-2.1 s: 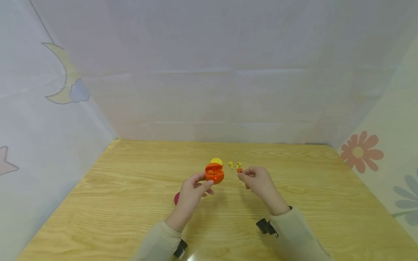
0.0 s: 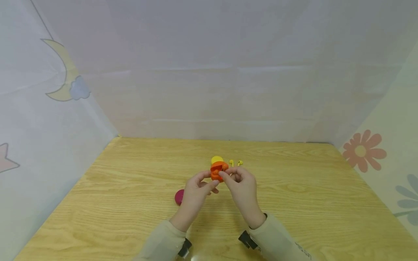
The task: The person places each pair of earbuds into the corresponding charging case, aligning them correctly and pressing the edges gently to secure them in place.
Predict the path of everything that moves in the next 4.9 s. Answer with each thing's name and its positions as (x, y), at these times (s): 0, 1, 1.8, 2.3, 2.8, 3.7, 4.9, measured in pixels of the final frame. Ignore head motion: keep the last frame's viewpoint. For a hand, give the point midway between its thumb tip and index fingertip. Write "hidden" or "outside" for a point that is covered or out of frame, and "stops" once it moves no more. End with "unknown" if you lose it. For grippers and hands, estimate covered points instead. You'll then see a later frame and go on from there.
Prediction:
right hand: (226, 175) (230, 170) (229, 170) (230, 172) (233, 167) (229, 170) (226, 174)

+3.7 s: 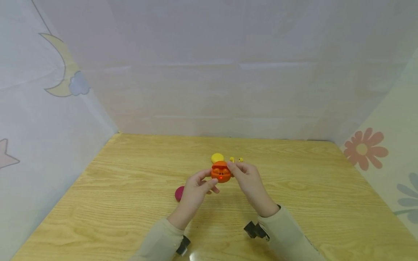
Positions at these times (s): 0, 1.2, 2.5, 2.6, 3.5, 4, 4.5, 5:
orange charging case: (221, 173) (218, 173) (210, 171) (209, 171) (200, 172) (194, 172) (191, 171) (188, 171)
left hand: (222, 175) (220, 174) (211, 173) (209, 173) (199, 174) (191, 173) (189, 173) (186, 172)
right hand: (230, 167) (227, 172) (218, 174) (217, 174) (209, 174) (203, 174) (200, 173) (198, 174)

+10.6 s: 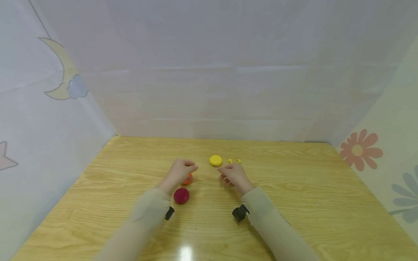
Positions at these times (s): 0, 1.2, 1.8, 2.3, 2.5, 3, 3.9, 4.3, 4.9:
left hand: (200, 166) (210, 164) (211, 159) (211, 162) (213, 162) (215, 162) stops
right hand: (222, 171) (225, 166) (222, 164) (222, 165) (221, 164) (220, 164) (222, 162) (224, 161) unknown

